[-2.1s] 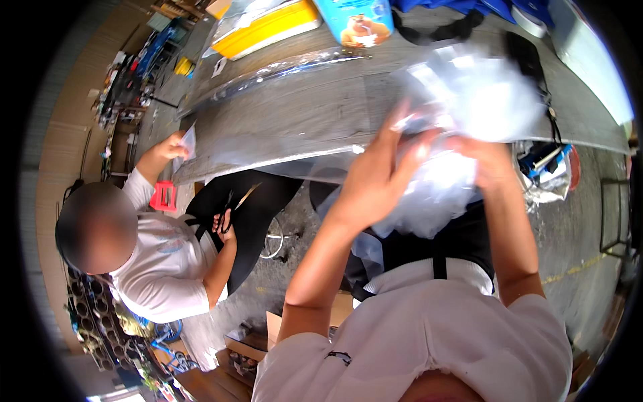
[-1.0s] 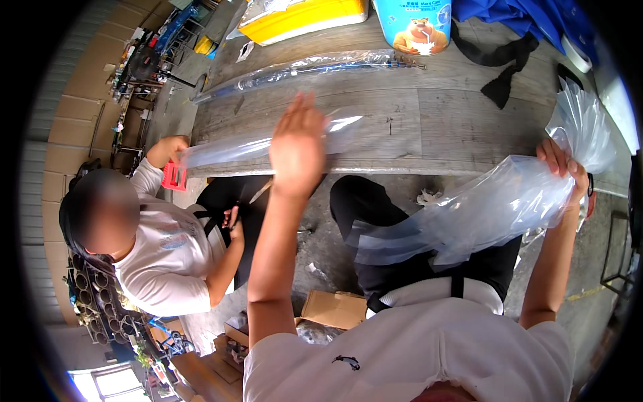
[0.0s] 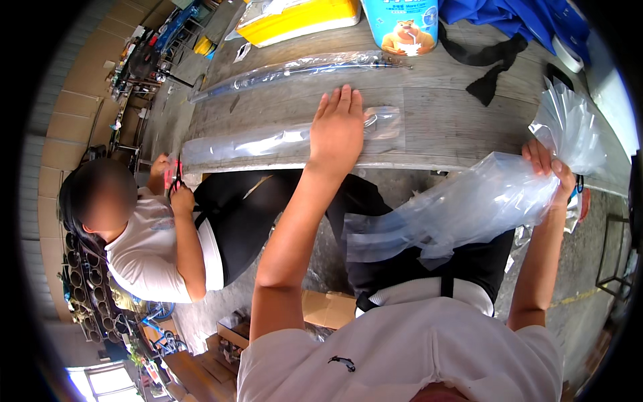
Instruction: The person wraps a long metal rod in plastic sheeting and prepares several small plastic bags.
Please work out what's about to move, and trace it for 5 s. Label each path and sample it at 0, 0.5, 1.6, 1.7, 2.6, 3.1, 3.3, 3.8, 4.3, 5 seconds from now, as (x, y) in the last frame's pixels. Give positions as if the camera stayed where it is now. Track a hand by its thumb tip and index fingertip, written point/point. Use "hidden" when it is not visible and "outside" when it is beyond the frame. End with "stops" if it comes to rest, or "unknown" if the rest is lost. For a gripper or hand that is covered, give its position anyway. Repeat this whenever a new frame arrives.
bundle of clear plastic bags: (502, 191) (475, 173) (491, 195) (493, 195) (496, 190) (497, 193) (469, 165) (485, 182) (483, 195) (490, 193)
long clear plastic bag: (296, 139) (350, 193) hidden hidden hidden hidden hidden hidden hidden hidden
long clear plastic bag: hidden hidden (223, 144) (227, 139) (297, 134) (298, 137) (337, 151) (318, 202) hidden hidden
long clear plastic bag: hidden hidden hidden hidden hidden hidden hidden hidden (225, 139) (293, 140)
left hand: (363, 113)/(357, 92) (459, 149)/(460, 113) (235, 150)/(201, 132) (226, 133)/(216, 118) (376, 113)/(372, 89) (393, 113)/(382, 90) (450, 134)/(448, 103) (433, 197)/(430, 173) (221, 142)/(192, 126) (364, 112)/(357, 92)
right hand: (559, 164)/(548, 162) (453, 183)/(454, 127) (554, 146)/(541, 118) (553, 147)/(538, 118) (550, 162)/(548, 176) (535, 160)/(516, 132) (466, 169)/(465, 127) (508, 159)/(493, 140) (547, 149)/(543, 144) (543, 158)/(537, 164)

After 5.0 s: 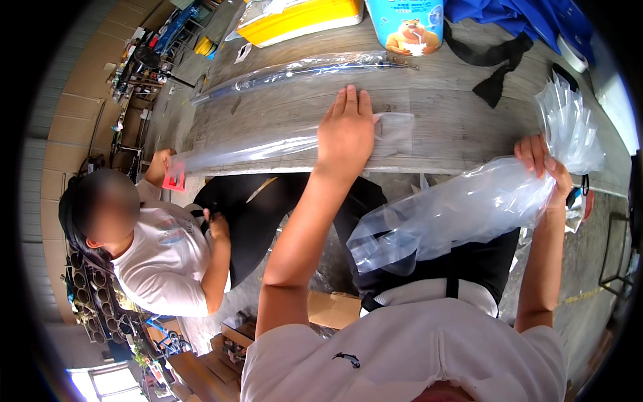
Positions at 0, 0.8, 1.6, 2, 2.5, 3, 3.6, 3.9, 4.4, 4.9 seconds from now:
bundle of clear plastic bags: (497, 198) (497, 200) (504, 192) (489, 198) (504, 196) (504, 195) (494, 186) (482, 179) (503, 197) (498, 195)
long clear plastic bag: hidden hidden hidden (230, 138) (264, 135) (293, 139) (312, 157) (347, 170) hidden hidden
left hand: (369, 114)/(362, 93) (376, 116)/(371, 90) (414, 278)/(412, 233) (237, 147)/(203, 124) (339, 107)/(320, 109) (382, 118)/(382, 93) (419, 121)/(413, 98) (465, 152)/(455, 125) (373, 267)/(362, 247) (246, 121)/(246, 105)
right hand: (551, 163)/(545, 168) (548, 166)/(532, 144) (553, 149)/(547, 156) (562, 154)/(559, 162) (561, 161)/(544, 141) (559, 166)/(542, 143) (521, 170)/(505, 133) (456, 182)/(454, 127) (569, 155)/(560, 144) (566, 161)/(559, 168)

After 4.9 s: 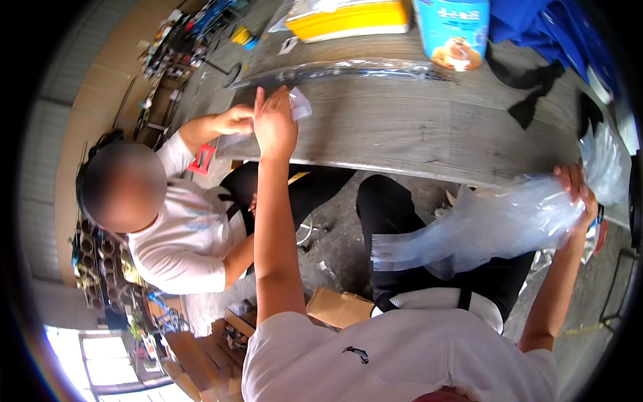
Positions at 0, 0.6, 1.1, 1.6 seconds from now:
bundle of clear plastic bags: (522, 213) (530, 217) (528, 215) (510, 196)
long clear plastic bag: (296, 105) (335, 129) (338, 130) (394, 154)
left hand: (292, 109)/(294, 93) (417, 122)/(418, 99) (411, 121)/(416, 99) (507, 165)/(498, 125)
right hand: (586, 189)/(579, 195) (581, 197)/(572, 174) (580, 199)/(570, 185) (509, 194)/(511, 151)

